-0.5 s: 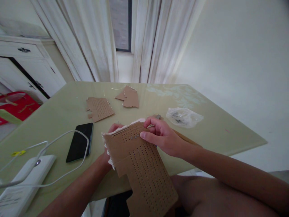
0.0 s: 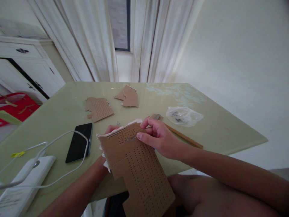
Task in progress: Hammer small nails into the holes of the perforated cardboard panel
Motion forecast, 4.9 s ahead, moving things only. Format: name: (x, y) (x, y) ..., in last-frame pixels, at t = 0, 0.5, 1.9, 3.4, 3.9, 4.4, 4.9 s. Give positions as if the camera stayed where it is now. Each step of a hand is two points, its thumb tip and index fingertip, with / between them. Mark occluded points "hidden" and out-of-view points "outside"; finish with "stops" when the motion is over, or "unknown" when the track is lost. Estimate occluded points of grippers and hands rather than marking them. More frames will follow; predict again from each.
large perforated cardboard panel: (137, 169) (145, 164) (161, 180) (142, 172) (140, 177) (165, 172) (165, 182)
small bunch of steel nails: (130, 139) (130, 139) (124, 137) hidden hidden (119, 127) (119, 127)
small steel nail: hidden hidden hidden (137, 134) (137, 134) (137, 134) (140, 140)
right hand: (134, 137)/(143, 132) (141, 127)/(148, 125) (143, 140)/(148, 135) (139, 134)/(144, 133) (134, 142)/(142, 137) (143, 131)/(149, 130) (141, 143)/(144, 140)

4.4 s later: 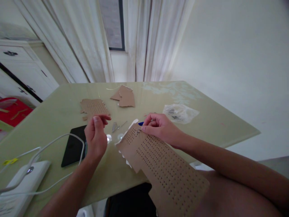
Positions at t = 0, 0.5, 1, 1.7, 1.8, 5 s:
large perforated cardboard panel: (161, 169) (162, 179) (164, 185) (164, 188) (163, 188) (142, 141)
small steel nail: (138, 132) (136, 139) (133, 151) (132, 152) (132, 152) hidden
left hand: (97, 117)/(110, 119) (137, 141)/(132, 151) (131, 151)/(127, 160) (128, 153)/(125, 161) (129, 154)/(126, 161) (118, 125)/(115, 130)
right hand: (139, 130)/(145, 129) (138, 142)/(141, 139) (138, 148)/(140, 146) (138, 147)/(142, 146) (139, 147)/(142, 146) (148, 118)/(148, 118)

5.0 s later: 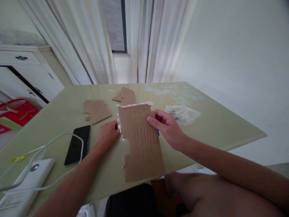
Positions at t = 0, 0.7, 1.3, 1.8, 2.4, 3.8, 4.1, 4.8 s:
large perforated cardboard panel: (142, 142) (153, 143) (151, 146) (149, 147) (147, 151) (146, 152) (145, 153) (147, 157)
left hand: (119, 126)/(117, 131) (123, 125)/(120, 127) (122, 125)/(121, 127) (126, 126)/(127, 125) (128, 128)/(129, 131) (126, 127)/(129, 124) (130, 126)/(129, 119) (134, 129)/(131, 119)
right hand: (147, 118)/(148, 119) (148, 122)/(153, 120) (147, 122)/(155, 126) (148, 120)/(154, 126) (149, 122)/(155, 128) (150, 124)/(155, 128) (150, 126)/(155, 129) (144, 133)/(145, 128)

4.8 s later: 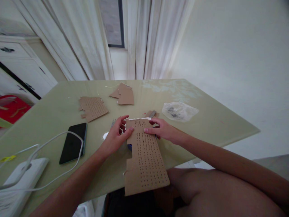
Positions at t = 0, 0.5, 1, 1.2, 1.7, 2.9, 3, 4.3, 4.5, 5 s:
large perforated cardboard panel: (145, 154) (144, 157) (143, 162) (143, 163) (143, 164) (143, 165) stops
wooden-handled hammer: hidden hidden hidden hidden hidden hidden hidden (168, 120) (171, 113) (163, 125)
small steel nail: hidden hidden (119, 117) (117, 113) (130, 129) (130, 130) (130, 130) (133, 131) stops
left hand: (132, 127)/(129, 117) (120, 122)/(119, 123) (117, 118)/(118, 120) (117, 116)/(119, 114) (130, 129)/(130, 130) (129, 130)/(131, 132) (129, 130)/(131, 132) (132, 132)/(134, 133) stops
right hand: (142, 130)/(143, 125) (141, 132)/(142, 128) (139, 135)/(141, 130) (139, 136)/(141, 130) (139, 135)/(141, 131) (139, 136)/(141, 131) (139, 136)/(141, 131) (159, 115)/(160, 117) (156, 107)/(157, 115) (145, 120)/(149, 125)

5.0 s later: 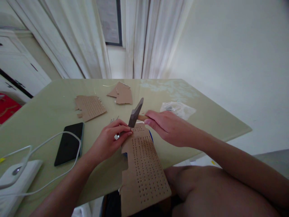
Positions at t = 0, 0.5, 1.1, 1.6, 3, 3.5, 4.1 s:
wooden-handled hammer: (163, 124) (164, 122) (163, 124) (161, 129) (165, 130) stops
small steel nail: hidden hidden hidden hidden hidden (121, 119) (130, 126)
left hand: (131, 132)/(133, 134) (131, 132)/(132, 134) (134, 138)/(132, 128) (134, 138)/(132, 127) (111, 125)/(111, 127) (119, 119)/(118, 118) (129, 128)/(129, 127)
right hand: (145, 120)/(149, 125) (145, 118)/(148, 123) (145, 121)/(147, 126) (143, 125)/(145, 128) (146, 128)/(148, 132) stops

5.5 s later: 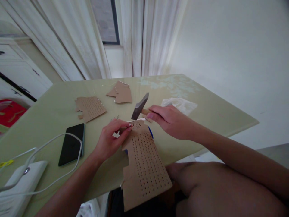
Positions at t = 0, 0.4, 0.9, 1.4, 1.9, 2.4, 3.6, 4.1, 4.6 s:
wooden-handled hammer: (165, 119) (161, 121) (163, 124) (163, 123) (163, 123) (169, 126) stops
small steel nail: hidden hidden hidden hidden hidden hidden (123, 117) (132, 126) (134, 128)
left hand: (129, 128)/(131, 128) (130, 129)/(131, 128) (130, 130)/(132, 130) (131, 130)/(133, 130) (135, 134)/(131, 124) (132, 130)/(130, 120) (120, 120)/(119, 118) (128, 126)/(130, 124) (130, 128)/(135, 124)
right hand: (147, 115)/(151, 121) (142, 117)/(145, 121) (143, 121)/(146, 125) (142, 120)/(145, 124) (141, 122)/(145, 126) (147, 126)/(153, 131) stops

